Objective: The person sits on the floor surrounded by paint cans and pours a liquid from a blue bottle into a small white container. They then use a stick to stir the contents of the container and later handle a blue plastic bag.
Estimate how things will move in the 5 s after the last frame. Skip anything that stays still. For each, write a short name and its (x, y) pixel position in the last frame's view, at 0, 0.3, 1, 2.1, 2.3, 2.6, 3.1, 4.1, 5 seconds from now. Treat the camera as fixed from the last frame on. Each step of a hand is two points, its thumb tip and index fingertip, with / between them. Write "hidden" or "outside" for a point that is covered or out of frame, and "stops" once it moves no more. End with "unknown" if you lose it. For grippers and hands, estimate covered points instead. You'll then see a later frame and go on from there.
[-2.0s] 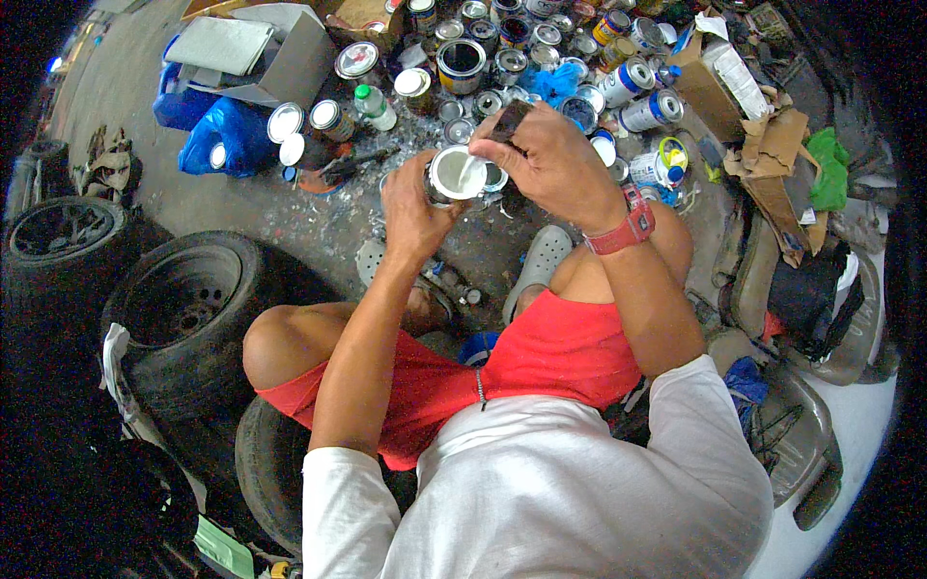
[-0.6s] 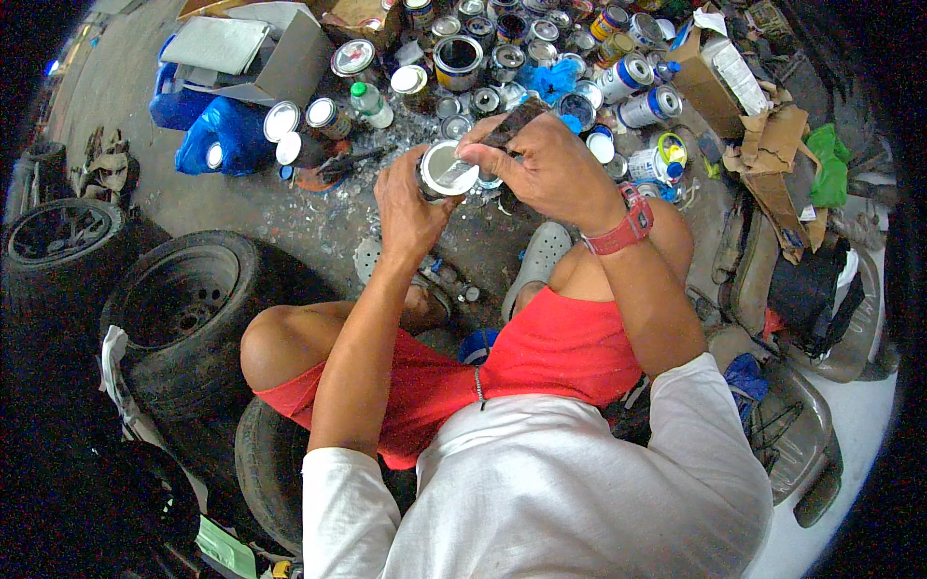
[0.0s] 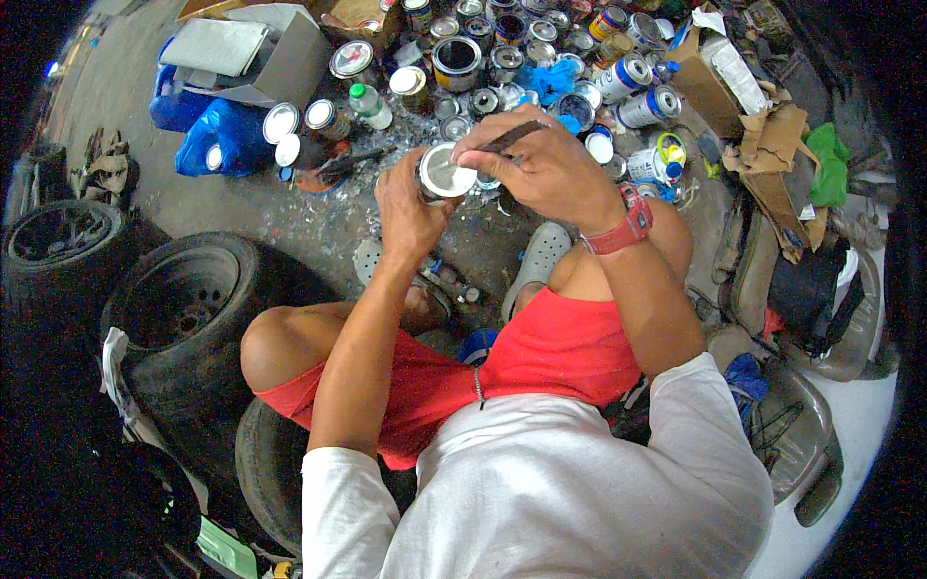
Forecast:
right hand: (468, 162)/(481, 158) (468, 166)/(480, 156) (475, 162)/(479, 154) (475, 160)/(476, 153) (472, 168)/(474, 161) (475, 165)/(476, 159) (477, 155)/(475, 148) (479, 154)/(479, 150) (481, 148)/(482, 141)

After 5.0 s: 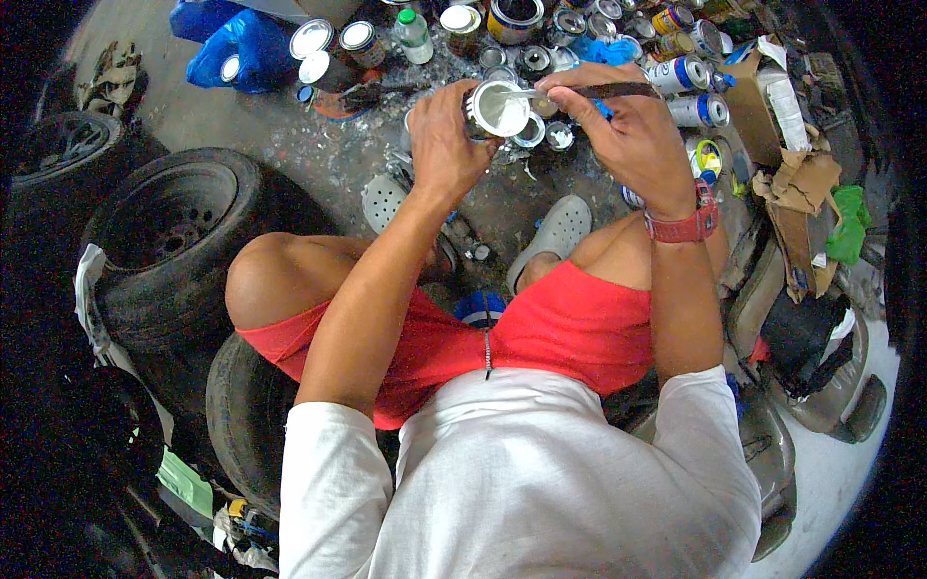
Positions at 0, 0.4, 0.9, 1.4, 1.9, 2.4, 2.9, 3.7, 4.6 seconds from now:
small can of white paint: (500, 110) (498, 110) (498, 108) (498, 112) (492, 111) (509, 131) (493, 123) (501, 129) (503, 125)
flat metal stirring stick: (568, 93) (572, 90) (570, 97) (571, 90) (567, 90) (563, 98) (591, 79) (594, 140) (597, 137)
left hand: (495, 138)/(477, 87) (495, 135)/(475, 85) (498, 137)/(475, 85) (498, 139)/(476, 85) (502, 142)/(472, 88) (515, 165)/(501, 107) (496, 155)/(477, 103) (482, 151)/(477, 112) (484, 134)/(490, 101)
right hand: (556, 96)/(554, 91) (560, 96)/(562, 92) (554, 103)/(550, 98) (555, 100)/(551, 91) (551, 91)/(552, 92) (545, 101)/(560, 105) (580, 81)/(577, 91) (597, 134)/(586, 137) (598, 127)/(586, 129)

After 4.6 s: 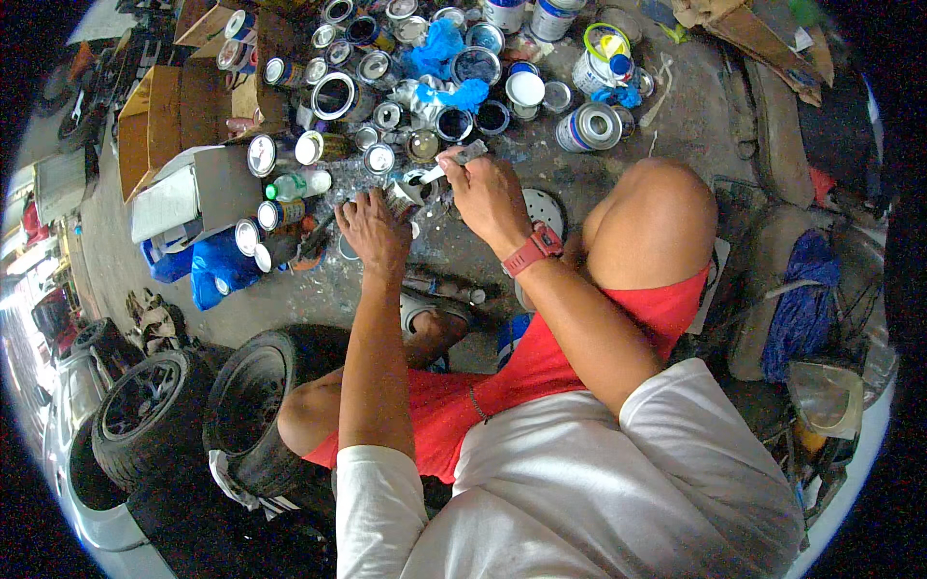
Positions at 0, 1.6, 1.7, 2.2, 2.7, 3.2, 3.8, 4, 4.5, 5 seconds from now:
small can of white paint: (398, 204) (350, 236) (346, 237) (345, 238) (478, 193) (521, 150) stops
flat metal stirring stick: (455, 162) (470, 151) (473, 150) (444, 62) (676, 18) (719, 215) (606, 187) (507, 163) (345, 222) (332, 259)
left hand: (398, 216)/(377, 193) (409, 208)/(340, 205) (407, 207)/(334, 204) (400, 217)/(343, 216) (509, 210)/(470, 177) (537, 180)/(514, 148) (555, 226)/(547, 210) (504, 194)/(532, 180) (355, 225)/(374, 221) (337, 265)/(361, 269)
right hand: (442, 159)/(445, 161) (473, 130)/(467, 140) (471, 131)/(466, 141) outside/(429, 30) outside (741, 206)/(727, 208) (656, 190)/(636, 188) (536, 165)/(521, 159) (508, 132)/(513, 93) (513, 97)/(545, 60)

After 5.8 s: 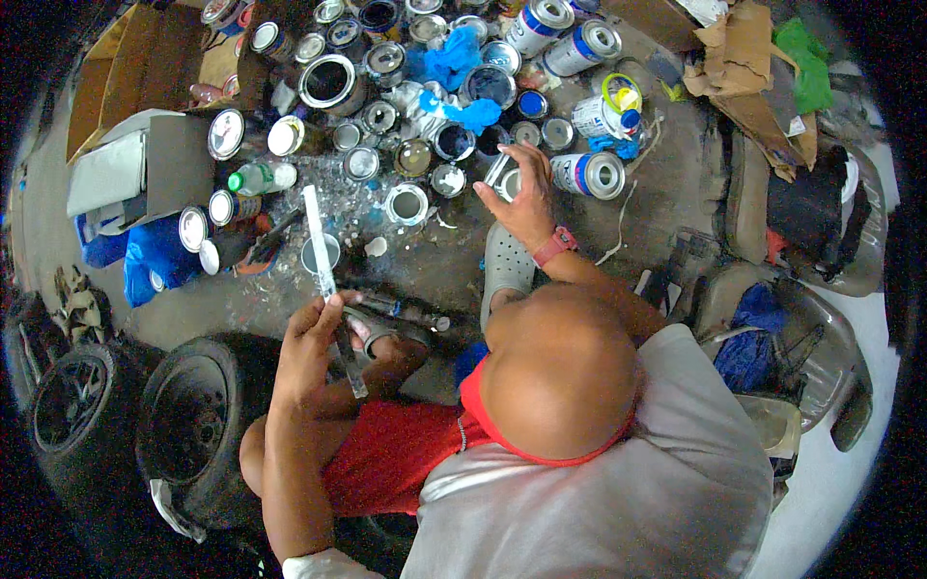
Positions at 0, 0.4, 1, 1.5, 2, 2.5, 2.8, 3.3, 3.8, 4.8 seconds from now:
round white lid: (497, 169) (532, 120) stops
right hand: (481, 186)/(506, 146) (514, 131)/(545, 92) (516, 120)/(548, 81) (501, 209)/(531, 160) (506, 205)/(531, 159) (503, 200)/(539, 145) (505, 198)/(545, 153) (497, 192)/(528, 149) (506, 221)/(540, 178) (505, 205)/(536, 168)

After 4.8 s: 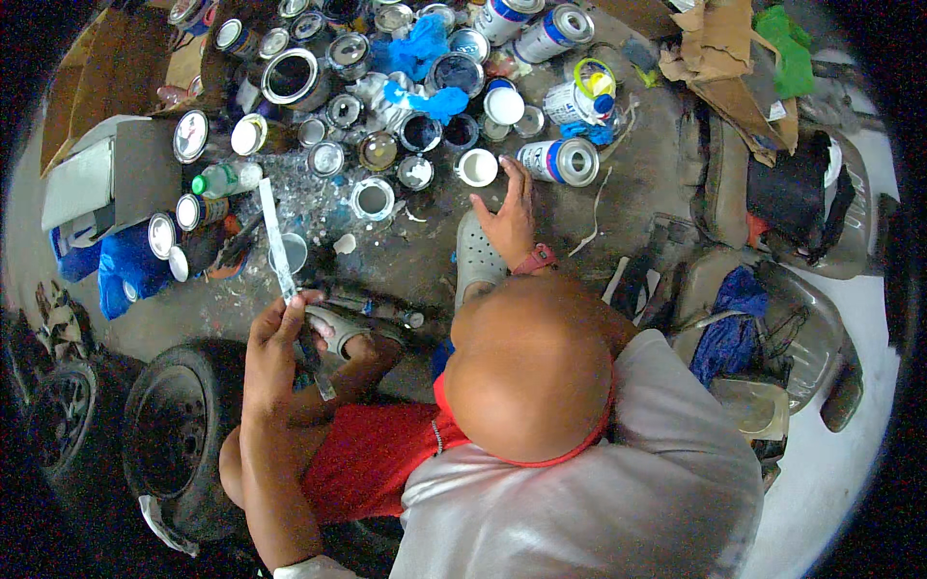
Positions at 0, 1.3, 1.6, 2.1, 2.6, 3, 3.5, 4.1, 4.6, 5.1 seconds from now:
paint-stained metal can lid: (248, 135) (248, 135) (248, 135) (248, 135) (248, 135) (248, 135) (248, 135) (248, 135) (250, 145) (294, 122)
right hand: (475, 196)/(505, 156) (476, 182)/(504, 145) (474, 177)/(501, 142) (472, 182)/(499, 144) (471, 183)/(498, 147) (446, 143)/(463, 105) (358, 134)/(356, 98) (272, 146)/(232, 130) (265, 142)/(240, 134) (305, 141)/(278, 112)

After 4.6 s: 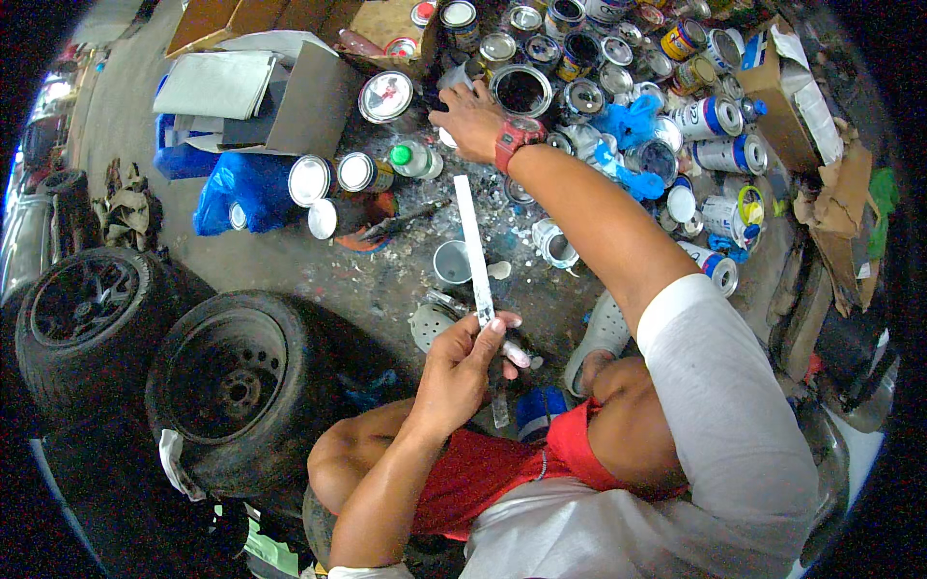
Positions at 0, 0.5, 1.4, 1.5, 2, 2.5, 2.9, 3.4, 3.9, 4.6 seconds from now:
small can of white paint: (735, 297) (735, 297) (735, 297) (735, 297) (735, 297) (735, 297) (690, 268) (682, 269) (664, 258) (642, 252)
flat metal stirring stick: (484, 304) (471, 302) (474, 303) (474, 302) (472, 303) (466, 295) (450, 309) (456, 303) (459, 303) (469, 300)
paint-stained metal can lid: (449, 136) (533, 147) (640, 246) (640, 246) (641, 247) (636, 246) (636, 246) (646, 254) stops
left hand: (499, 323)/(515, 325) (488, 321)/(506, 321) (485, 311)/(496, 314) (486, 310)/(497, 314) (483, 312)/(495, 316) (476, 301)/(490, 305) (461, 312)/(473, 317) (468, 310)/(479, 314) (469, 307)/(482, 308) (482, 310)/(493, 312)
right hand: (461, 140)/(437, 119) (528, 166)/(517, 127) (629, 262)/(640, 255) (629, 263)/(640, 255) (617, 280)/(635, 250) (614, 278)/(629, 246) (614, 266)/(661, 246) (627, 266)/(654, 251) (625, 265)/(655, 249) (618, 282)/(659, 263)

